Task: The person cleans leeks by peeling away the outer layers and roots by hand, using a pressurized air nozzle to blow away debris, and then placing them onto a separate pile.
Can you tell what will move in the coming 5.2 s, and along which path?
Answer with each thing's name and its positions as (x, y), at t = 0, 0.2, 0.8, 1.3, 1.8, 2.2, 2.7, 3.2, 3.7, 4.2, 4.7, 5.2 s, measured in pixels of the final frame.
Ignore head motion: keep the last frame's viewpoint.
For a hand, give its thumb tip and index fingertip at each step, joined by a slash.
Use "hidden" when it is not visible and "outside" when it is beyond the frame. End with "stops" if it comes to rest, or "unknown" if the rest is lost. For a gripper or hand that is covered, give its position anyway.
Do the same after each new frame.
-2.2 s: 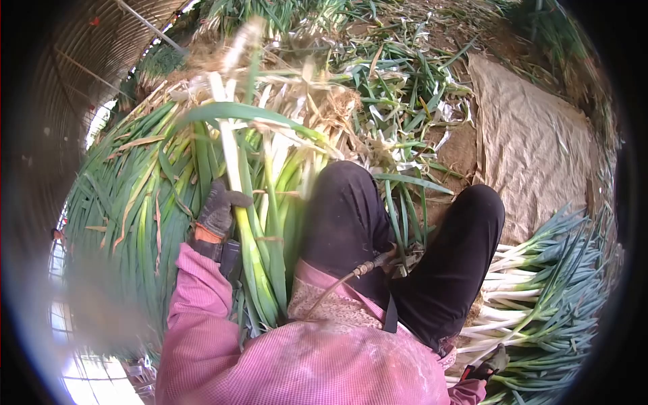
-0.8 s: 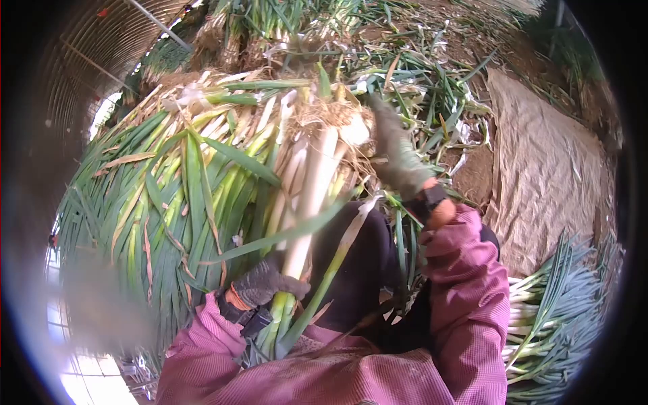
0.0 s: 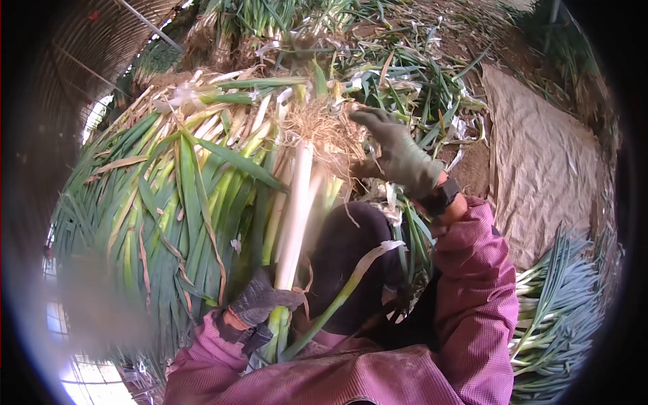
bunch of leeks: (292, 238) (315, 242) (301, 245) (255, 254) (333, 309) hidden (496, 396) (506, 391) hidden hidden hidden hidden
pair of leeks: hidden hidden hidden hidden hidden hidden hidden hidden hidden (243, 254) (304, 275) (331, 268)
single peeled leek: hidden hidden hidden hidden hidden hidden (514, 343) (523, 331) (525, 386) (523, 360) hidden hidden
long loose leek leaf: (339, 298) (343, 294) (340, 300) (341, 305) (353, 313) stops
left hand: (303, 299)/(298, 290) (317, 308)/(313, 297) (309, 323)/(313, 278) (273, 308)/(274, 287) (274, 279)/(287, 273) (275, 268)/(259, 247) (278, 249)/(259, 222) (281, 250)/(267, 220) (284, 246)/(270, 215) (264, 262)/(246, 228) (294, 314)/(282, 279) (316, 325)/(316, 309)
right hand: (358, 163)/(357, 119) (392, 127)/(393, 130) (366, 166)/(369, 162) (397, 169)/(401, 142) (374, 282)/(355, 274) unknown

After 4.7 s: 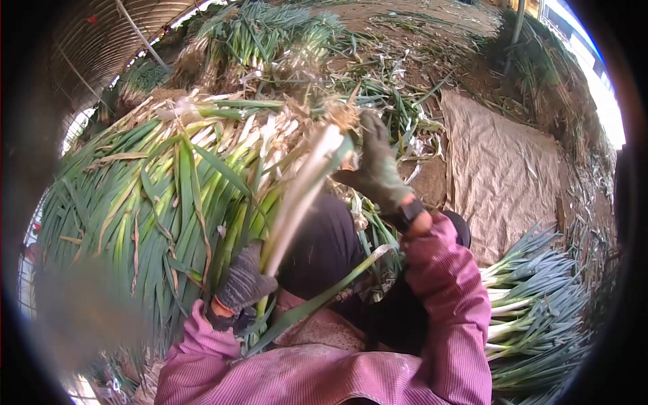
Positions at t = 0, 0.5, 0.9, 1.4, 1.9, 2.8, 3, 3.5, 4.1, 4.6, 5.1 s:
pair of leeks: (280, 241) (302, 235) (250, 231) (332, 237) (511, 397) hidden hidden hidden hidden hidden hidden
air nozzle with hose: hidden hidden hidden hidden hidden hidden hidden hidden (362, 283) (388, 177) (435, 159)
long loose leek leaf: (319, 299) (319, 299) (319, 299) (319, 299) hidden hidden hidden (258, 238) (302, 258) (335, 143) hidden
dry brown leaf tip: (550, 307) (550, 307) (550, 307) (550, 307) (550, 307) (546, 305) (554, 305) (577, 252) hidden hidden hidden
handful of leek peelings: hidden hidden (384, 227) (384, 227) (384, 227) (384, 227) (384, 227) (384, 227) (384, 227) (384, 227) (380, 204)
left hand: (272, 276)/(263, 245) (291, 281)/(291, 269) (257, 277)/(257, 263) (277, 275)/(280, 266) (246, 254)/(255, 259) (307, 246)/(306, 252) (302, 250)/(301, 255) (249, 257)/(250, 258) (278, 319)/(273, 314) (293, 197)/(284, 186) (382, 212)/(381, 205)
right hand: (340, 165)/(365, 113) (383, 144)/(384, 142) (374, 188)/(373, 168) (353, 213)/(355, 209) (501, 395)/(500, 397) (543, 324)/(544, 323) (550, 327)/(549, 326) (563, 274)/(577, 256) (356, 297)/(355, 288) (385, 182)/(381, 179) (425, 184)/(420, 172)

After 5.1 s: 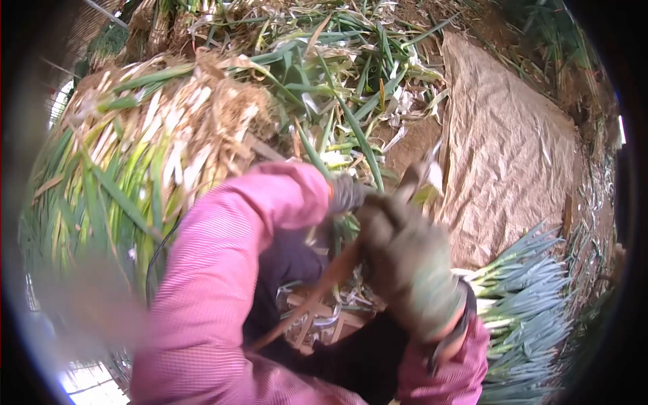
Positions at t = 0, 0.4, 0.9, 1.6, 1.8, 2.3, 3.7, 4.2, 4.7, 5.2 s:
air nozzle with hose: (407, 187) (416, 181) (355, 151) (132, 338) (143, 333) (167, 312) (177, 259) (175, 261) (178, 301) (175, 310)
handful of leek peelings: (339, 187) (343, 173) outside hidden hidden hidden hidden hidden hidden hidden
leek with green leaves: hidden hidden hidden hidden hidden (142, 244) (145, 283) (155, 267) hidden hidden
leek with green leaves: hidden hidden hidden hidden hidden hidden hidden hidden (157, 197) (171, 222)
left hand: (341, 200)/(341, 190) (333, 141)/(326, 138) (329, 53)/(328, 32) (166, 379)/(163, 370) (180, 385)/(180, 380) (152, 259)/(145, 250) (163, 311)/(156, 302) (181, 314)/(175, 297) (161, 225)/(151, 207) (169, 250)/(163, 238)
right hand: (372, 240)/(364, 217) (361, 229)/(375, 214) (313, 232)/(309, 208) (136, 368)/(137, 327) (148, 360)/(145, 335) (160, 328)/(164, 314) (166, 279)/(174, 270) (165, 284)/(172, 274) (169, 332)/(180, 317) (170, 337)/(177, 325)

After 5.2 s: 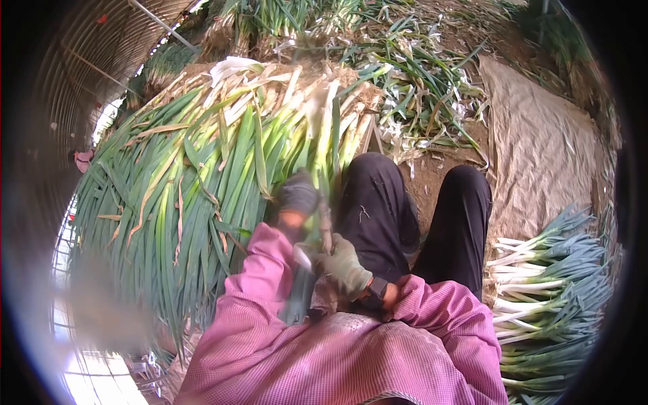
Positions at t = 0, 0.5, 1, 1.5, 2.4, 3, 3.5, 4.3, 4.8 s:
air nozzle with hose: (325, 223) (325, 218) (323, 213) (333, 194) (314, 207) (319, 222) (313, 225) (324, 216) (324, 197)
leek with green leaves: (320, 162) (299, 154) (300, 179) (317, 184) (334, 179) stops
leek with green leaves: hidden hidden hidden hidden (264, 140) (300, 167) (298, 159) (305, 173) (305, 199)
left hand: (311, 187)/(304, 179) (295, 180)/(283, 170) (299, 214)/(288, 195) (309, 247)/(310, 231) (268, 145)/(254, 142) (299, 196)/(282, 184) (275, 139)/(270, 135) (290, 207)/(285, 193) (293, 269)/(284, 252)
right hand: (311, 253)/(318, 244) (309, 261)/(316, 245) (307, 250)/(316, 240) (314, 225)/(319, 217) (303, 247)/(306, 230) (309, 263)/(311, 236) (307, 263)/(310, 234) (307, 251)/(314, 232) (309, 230)/(311, 219)

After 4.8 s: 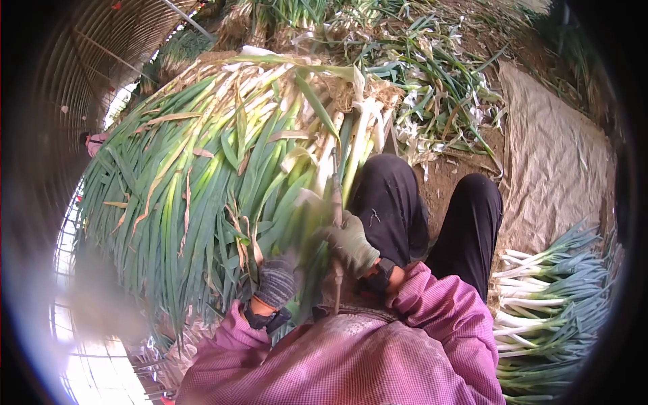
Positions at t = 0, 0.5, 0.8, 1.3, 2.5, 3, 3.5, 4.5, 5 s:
air nozzle with hose: (336, 197) (340, 186) (327, 210) (350, 183) (339, 215) (336, 214) (331, 214) (311, 207) (309, 226)
leek with green leaves: (316, 197) (306, 207) (281, 205) (334, 216) (337, 183) stops
leek with green leaves: hidden hidden hidden hidden hidden hidden (301, 172) (301, 193) (288, 202)
left hand: (299, 268)/(292, 250) (288, 265)/(288, 248) (263, 240)/(272, 227) (321, 277)/(322, 262) (301, 253)/(301, 232) (310, 118)/(308, 118) (307, 186)/(292, 170) (298, 225)/(294, 221) (283, 217)/(291, 215)
right hand: (319, 231)/(321, 218) (323, 211)/(324, 202) (313, 246)/(317, 231) (333, 213)/(335, 208) (319, 247)/(324, 232) (317, 248)/(323, 228) (314, 251)/(317, 236) (295, 237)/(297, 221) (295, 260)/(298, 245)

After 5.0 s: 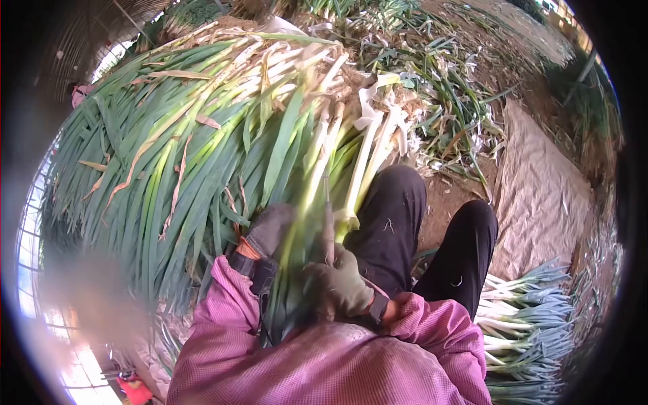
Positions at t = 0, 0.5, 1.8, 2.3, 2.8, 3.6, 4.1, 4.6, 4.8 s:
air nozzle with hose: (328, 228) (334, 202) (336, 184) (347, 176) (384, 202) (343, 207) (333, 217) (340, 212) (333, 219)
leek with green leaves: (307, 197) (307, 202) (336, 198) (377, 201) (393, 216) (413, 197) stops
leek with green leaves: hidden hidden hidden hidden hidden (313, 126) (318, 151) (324, 178) (309, 194)
left hand: (292, 211)/(300, 210) (289, 232)/(294, 232) (284, 240)/(287, 241) (287, 251)/(291, 252) (331, 238)/(326, 232) (302, 132)/(300, 122) (312, 169)/(300, 161) (296, 242)/(284, 237) (279, 262)/(269, 256)
right hand: (309, 263)/(310, 247) (315, 234)/(316, 217) (319, 216)/(331, 184) (333, 214)/(332, 199) (356, 226)/(362, 222) (324, 248)/(328, 235) (320, 254)/(321, 236) (322, 246)/(322, 233) (315, 251)/(314, 239)

